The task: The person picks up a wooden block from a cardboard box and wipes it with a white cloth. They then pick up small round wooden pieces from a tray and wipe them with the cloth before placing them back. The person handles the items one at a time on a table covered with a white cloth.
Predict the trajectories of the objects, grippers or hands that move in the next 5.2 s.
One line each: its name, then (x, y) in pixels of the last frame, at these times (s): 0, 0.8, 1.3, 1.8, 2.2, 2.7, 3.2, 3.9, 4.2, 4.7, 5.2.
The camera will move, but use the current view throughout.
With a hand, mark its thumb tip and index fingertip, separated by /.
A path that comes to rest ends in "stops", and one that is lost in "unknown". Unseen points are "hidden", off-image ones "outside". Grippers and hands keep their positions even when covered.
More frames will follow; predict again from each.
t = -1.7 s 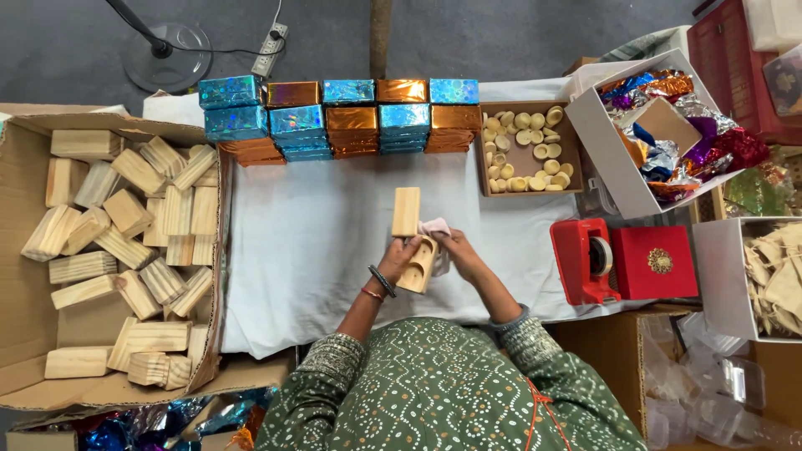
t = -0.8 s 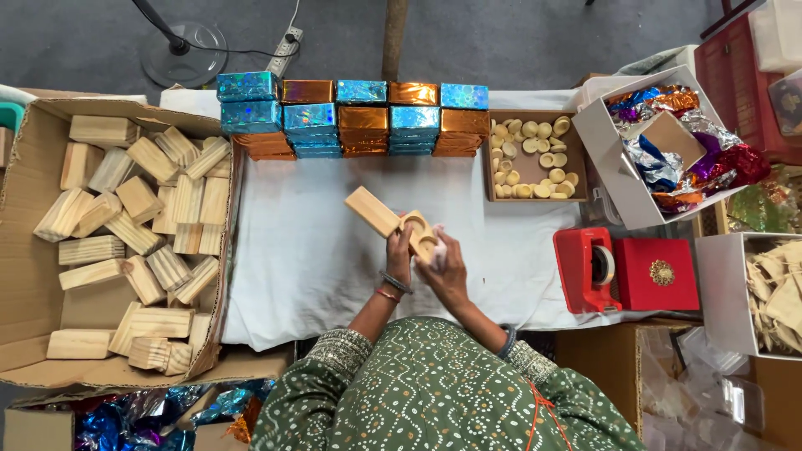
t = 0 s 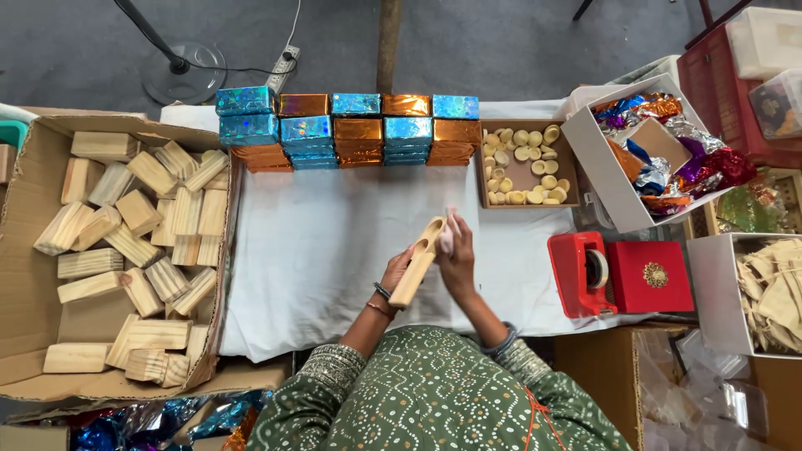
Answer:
wooden block with swivel lid and two round holes: (419, 261) (408, 271) (403, 229) (388, 229) (393, 227) (386, 225) (401, 230) (396, 227) (404, 231) (390, 226) (398, 227)
pale pinkish-white wiping cloth: (447, 237) (435, 231) (424, 247) (432, 259) (408, 259) (431, 248) (406, 251) (402, 266) (406, 260) (401, 268) (403, 269)
left hand: (410, 245)/(428, 251) (405, 243)/(411, 240) (398, 248)/(403, 231) (380, 232)/(398, 233) (389, 232)/(408, 236) (382, 227)/(398, 230) (394, 239)/(411, 241) (389, 232)/(403, 235) (394, 238)/(392, 214) (385, 227)/(397, 227) (392, 233)/(403, 231)
right hand: (437, 241)/(448, 220) (430, 264)/(431, 238) (415, 257)/(423, 243) (435, 264)/(436, 248) (416, 294)/(399, 265) (433, 254)/(434, 237) (410, 262)/(408, 251) (409, 265)/(401, 258) (408, 269)/(401, 264) (415, 270)/(404, 263) (407, 272)/(397, 266)

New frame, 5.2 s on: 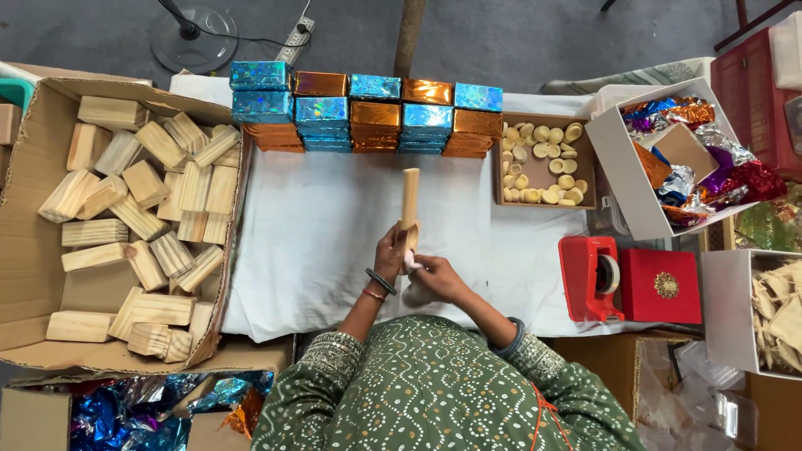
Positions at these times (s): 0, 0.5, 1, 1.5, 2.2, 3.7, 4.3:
wooden block with swivel lid and two round holes: (410, 222) (408, 220) (405, 227) (416, 236) (412, 226) (419, 258) (420, 246)
pale pinkish-white wiping cloth: (412, 266) (415, 255) (425, 262) (436, 230) (445, 260) (465, 264) (427, 270)
left hand: (404, 228)/(414, 226) (400, 227)/(421, 233) (398, 226)/(416, 233) (412, 235)/(419, 233) (408, 235)/(414, 228) (423, 231)/(441, 231) (408, 231)/(424, 233)
right hand: (417, 268)/(407, 261) (415, 251)/(413, 243) (431, 258)/(423, 250) (430, 240)/(427, 237) (458, 236)/(454, 240) (465, 241)/(456, 245) (431, 280)/(425, 263)

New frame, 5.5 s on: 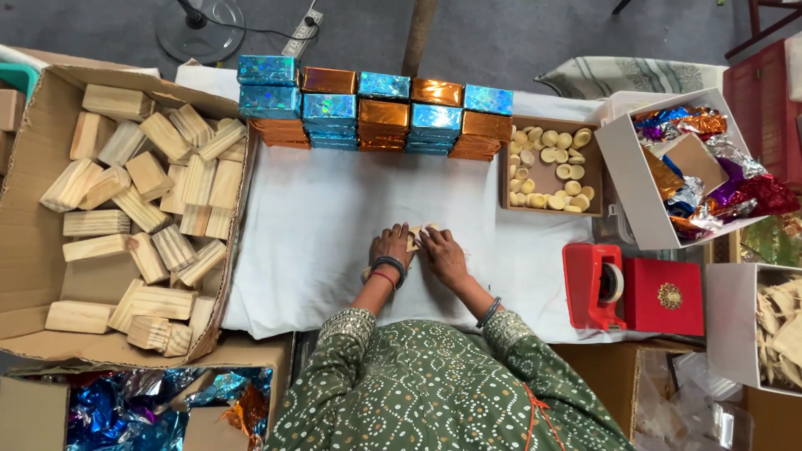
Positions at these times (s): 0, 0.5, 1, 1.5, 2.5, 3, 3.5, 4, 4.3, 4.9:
pale pinkish-white wiping cloth: (424, 234) (426, 233) (426, 235) (423, 237) (422, 230) (457, 252) (432, 269) (444, 211) (444, 225) (440, 243)
left hand: (413, 253)/(406, 223) (410, 248)/(409, 223) (413, 250)/(408, 222) (410, 241)/(408, 222) (413, 247)/(408, 220) (409, 235)/(408, 220) (410, 237)/(409, 223) (413, 248)/(410, 221) (408, 245)/(396, 221) (389, 263)/(383, 257)
right hand: (424, 246)/(419, 233) (420, 248)/(427, 228) (435, 254)/(429, 229) (428, 242)/(431, 229) (424, 244)/(419, 229) (422, 241)/(426, 229) (430, 237)/(426, 226) (445, 228)/(441, 215) (435, 242)/(434, 222) (414, 248)/(411, 236)

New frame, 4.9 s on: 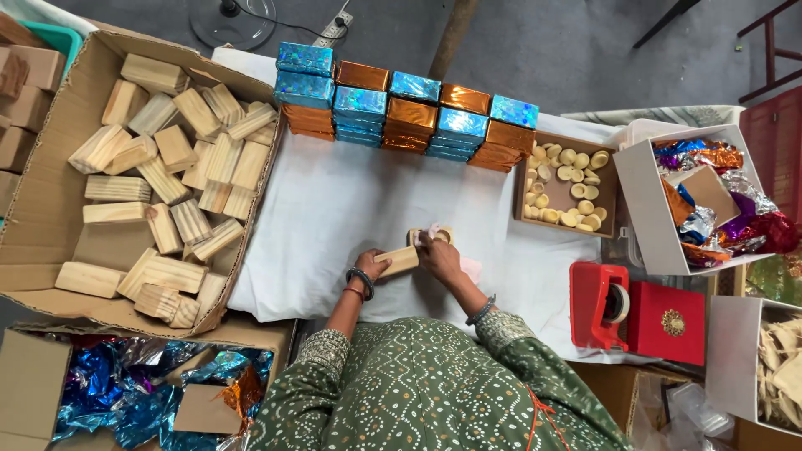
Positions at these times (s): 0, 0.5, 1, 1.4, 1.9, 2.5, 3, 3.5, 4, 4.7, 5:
wooden block with swivel lid and two round holes: (409, 252) (407, 254) (425, 246) (414, 250) (409, 219) (412, 230) (400, 209) (407, 212) (400, 208) (413, 227) (421, 226)
pale pinkish-white wiping cloth: (446, 244) (446, 243) (391, 256) (442, 253) (417, 243) (422, 245) (431, 235) (415, 272) (422, 247) (441, 237) (434, 237)
left hand: (392, 260)/(386, 253) (392, 254)/(389, 247) (377, 236)/(390, 239) (393, 252)/(387, 235) (393, 223)/(401, 212) (406, 228)/(417, 230) (389, 207)/(409, 205) (401, 215)/(406, 204) (390, 212)/(408, 212) (406, 220)/(426, 228) (410, 226)/(422, 230)
right hand: (420, 246)/(418, 234) (427, 253)/(427, 242) (393, 279)/(384, 257) (442, 253)/(442, 237) (411, 237)/(411, 238) (419, 257)/(413, 242) (425, 254)/(422, 244) (416, 257)/(410, 255) (413, 248)/(410, 243) (426, 254)/(417, 243) (421, 248)/(420, 244)

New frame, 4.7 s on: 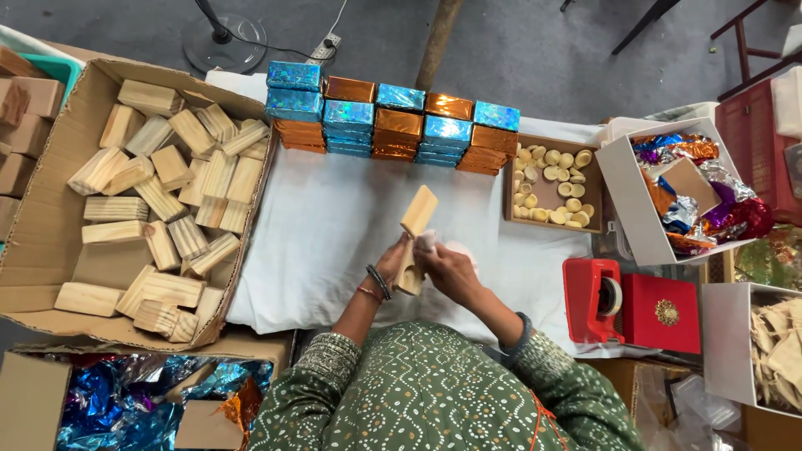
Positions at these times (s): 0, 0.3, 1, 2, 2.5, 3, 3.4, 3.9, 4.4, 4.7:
wooden block with swivel lid and two round holes: (412, 238) (420, 237) (399, 232) (415, 267) (420, 272) (421, 265) (405, 267) (388, 233) (391, 234) (401, 235)
pale pinkish-white wiping cloth: (439, 247) (433, 247) (430, 271) (438, 246) (443, 237) (436, 262) (426, 261) (447, 285) (432, 261) (483, 278)
left hand: (405, 232)/(425, 239) (409, 238)/(421, 241) (385, 229)/(406, 227) (408, 257)/(424, 268) (413, 256)/(428, 270) (413, 254)/(425, 265) (392, 252)/(414, 264) (386, 231)/(386, 225) (385, 238)/(378, 234) (385, 241)/(388, 246)
right hand: (425, 264)/(415, 253) (420, 259)/(420, 254) (425, 270)/(423, 261) (441, 255)/(429, 244) (435, 242)/(437, 230) (431, 256)/(422, 260) (415, 271)/(421, 269) (452, 263)/(458, 256) (432, 267)/(431, 257) (507, 259)/(514, 248)

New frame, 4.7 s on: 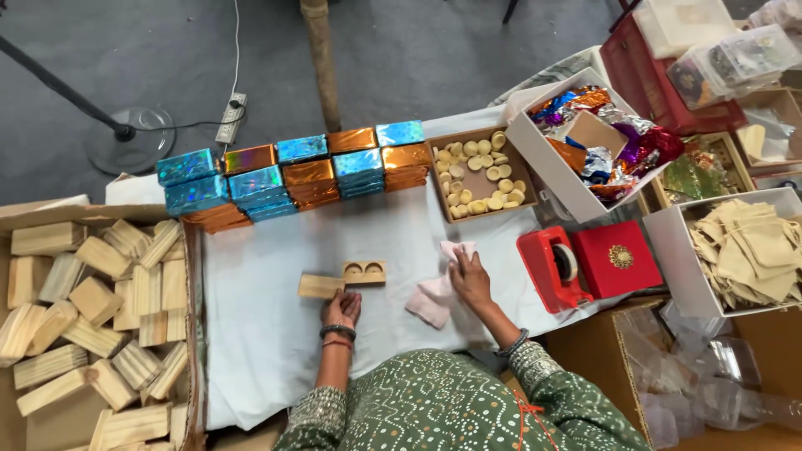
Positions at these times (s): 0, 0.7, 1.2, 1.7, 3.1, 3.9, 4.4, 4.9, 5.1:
pale pinkish-white wiping cloth: (437, 288) (450, 294) (450, 294) (450, 294) (432, 284) (428, 248) (417, 266) stops
small round wooden cup: hidden hidden hidden (460, 217) (371, 315) (370, 314) (365, 321) (366, 314) (367, 313)
left hand: (337, 285)/(343, 288) (357, 303)/(366, 313) (362, 308)/(372, 317) (368, 302)/(378, 314) (367, 294)/(379, 302) (371, 297)/(379, 301) (365, 304)/(373, 307) (357, 304)/(369, 299) (359, 303)/(370, 298)
right hand: (452, 263)/(455, 249) (490, 179)/(493, 172) (488, 194)/(489, 185) (454, 224)/(461, 210) (450, 257)/(450, 227) (414, 276)/(412, 261) (426, 257)/(429, 246) (426, 254)/(446, 233) (425, 259)/(433, 248)

